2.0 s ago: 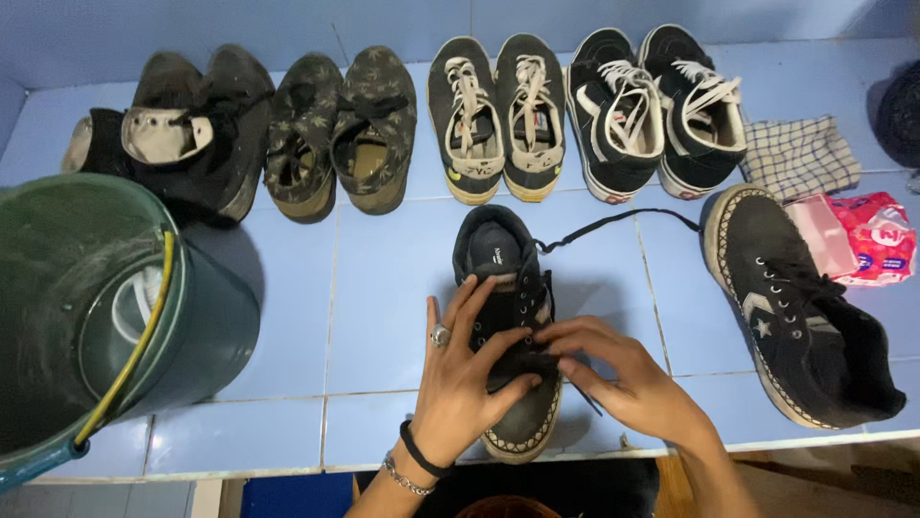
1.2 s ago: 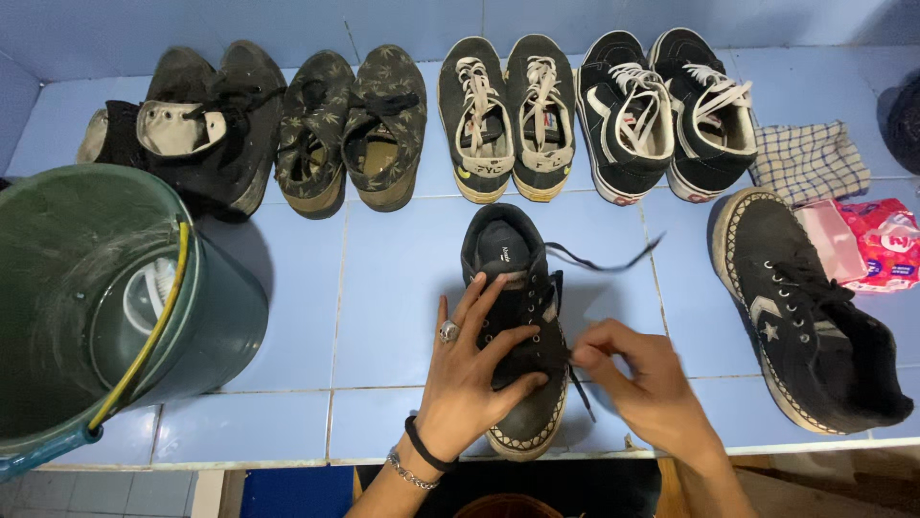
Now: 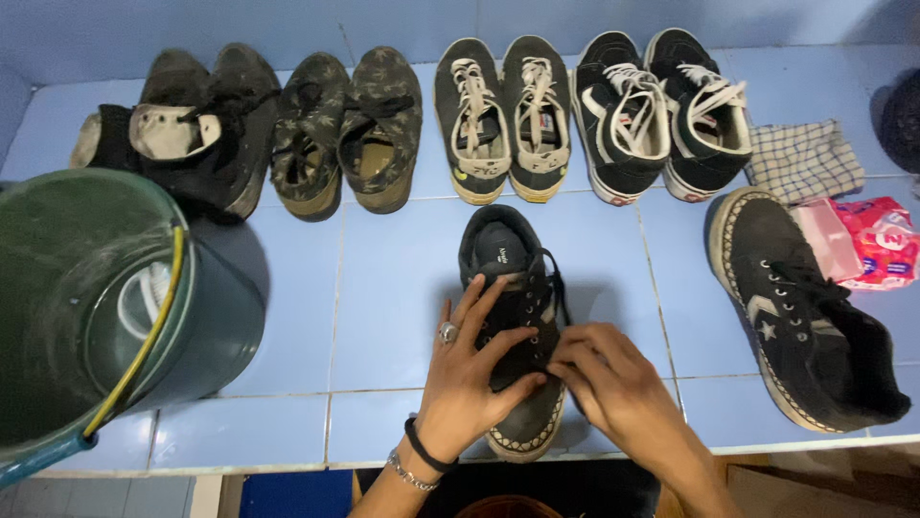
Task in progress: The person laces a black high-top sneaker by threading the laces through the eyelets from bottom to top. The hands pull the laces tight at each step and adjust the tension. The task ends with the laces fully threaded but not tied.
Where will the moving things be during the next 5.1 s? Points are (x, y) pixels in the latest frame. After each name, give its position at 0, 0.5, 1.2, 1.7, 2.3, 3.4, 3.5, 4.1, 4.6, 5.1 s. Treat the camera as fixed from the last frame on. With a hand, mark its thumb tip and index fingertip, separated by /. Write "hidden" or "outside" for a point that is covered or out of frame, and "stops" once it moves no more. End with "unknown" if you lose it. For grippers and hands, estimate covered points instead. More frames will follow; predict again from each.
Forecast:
black shoelace: (559, 314) (579, 351) (608, 372) (565, 331) (607, 367) (584, 386) (596, 394) (673, 397) (568, 380) (435, 369)
left hand: (542, 377)/(533, 338) (539, 375)/(535, 340) (539, 376)/(534, 339) (536, 373)/(536, 334) (538, 375)/(534, 338) (538, 374)/(532, 336) (539, 374)/(533, 338) (503, 384)/(492, 318) (524, 382)/(524, 356) (393, 374)/(403, 388)
right hand: (559, 368)/(559, 364) (639, 345)/(620, 319) (666, 365)/(665, 365) (562, 363)/(535, 352) (676, 363)/(666, 357) (601, 362)/(587, 355) (611, 352)/(604, 337) (528, 360)/(541, 358) (544, 389)/(556, 382) (538, 360)/(523, 339)

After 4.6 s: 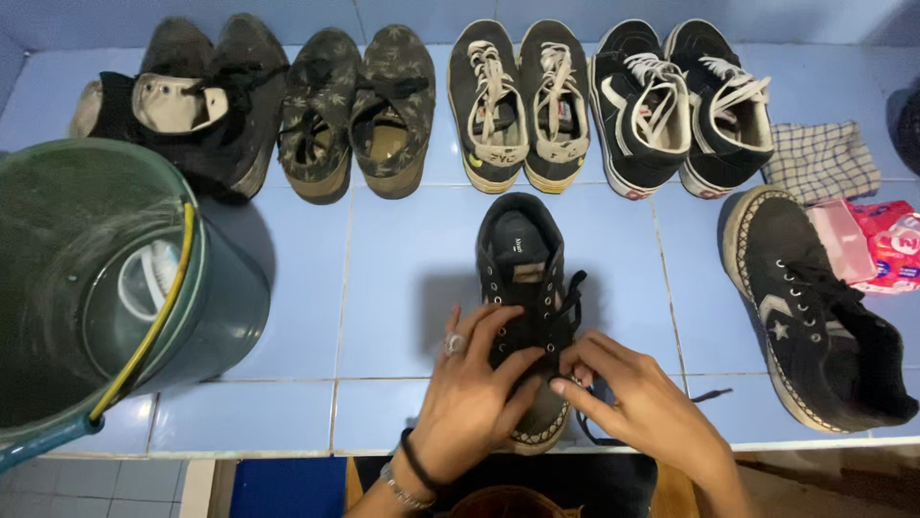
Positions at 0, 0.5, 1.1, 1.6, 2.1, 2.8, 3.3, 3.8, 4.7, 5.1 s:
black shoelace: (581, 377) (449, 363) (385, 275) (411, 298) (366, 302) (366, 302) (365, 297) (374, 283) (372, 294) (387, 302)
left hand: (537, 378)/(537, 352) (411, 368)/(418, 381) (298, 267)/(305, 259) (377, 280)/(355, 246) (519, 372)/(521, 305) (522, 381)/(514, 317) stops
right hand: (556, 385)/(567, 379) (550, 356)/(536, 335) (539, 356)/(536, 342) (544, 345)/(550, 334) (523, 350)/(527, 339) (571, 333)/(564, 315) (523, 347)/(525, 340) (571, 338)/(566, 323) (583, 328)/(574, 327) (516, 352)/(518, 339)

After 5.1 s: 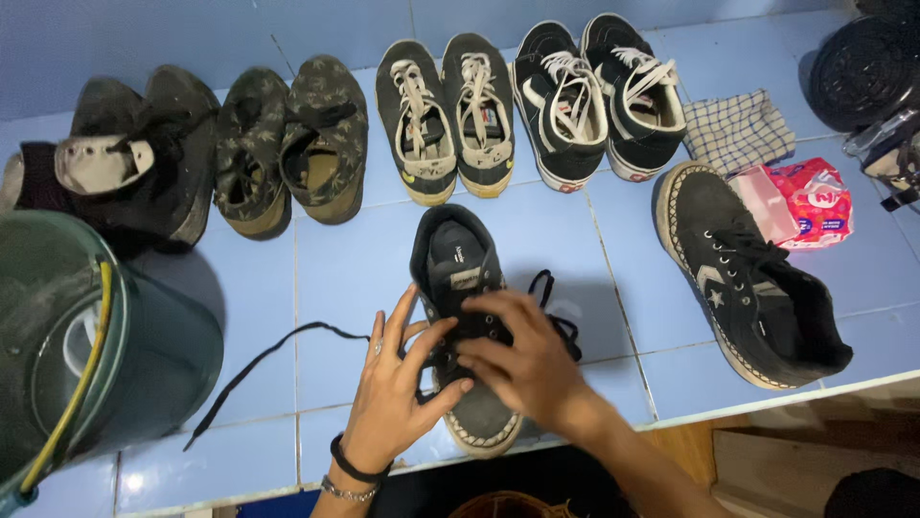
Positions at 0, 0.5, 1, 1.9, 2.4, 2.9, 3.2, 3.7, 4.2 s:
black shoelace: (323, 328) (313, 355) (545, 297) (538, 351) (545, 306) (539, 335) (541, 332) (550, 310) (535, 334)
right hand: (459, 358)/(460, 345) (497, 337)/(496, 334) (470, 360)/(458, 337) (532, 324)/(529, 323) (458, 360)/(453, 347) (543, 316)/(542, 307) (508, 341)/(504, 321) (473, 350)/(470, 341) (534, 309)/(532, 303)

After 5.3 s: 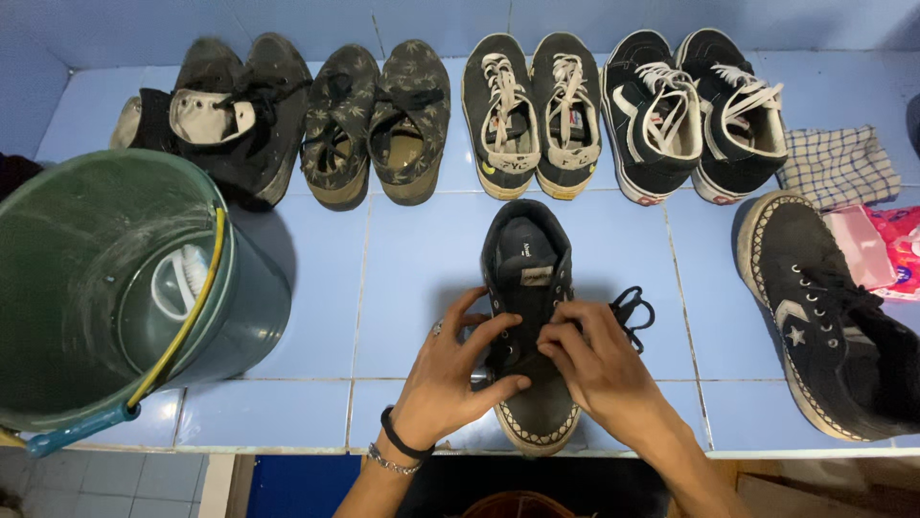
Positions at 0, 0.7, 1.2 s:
black shoelace: (630, 314) (653, 331) (666, 308)
left hand: (524, 382)/(517, 321) (524, 382)/(514, 320) (477, 343)/(491, 285)
right hand: (548, 343)/(547, 335) (655, 314)/(662, 275) (699, 324)/(694, 261)

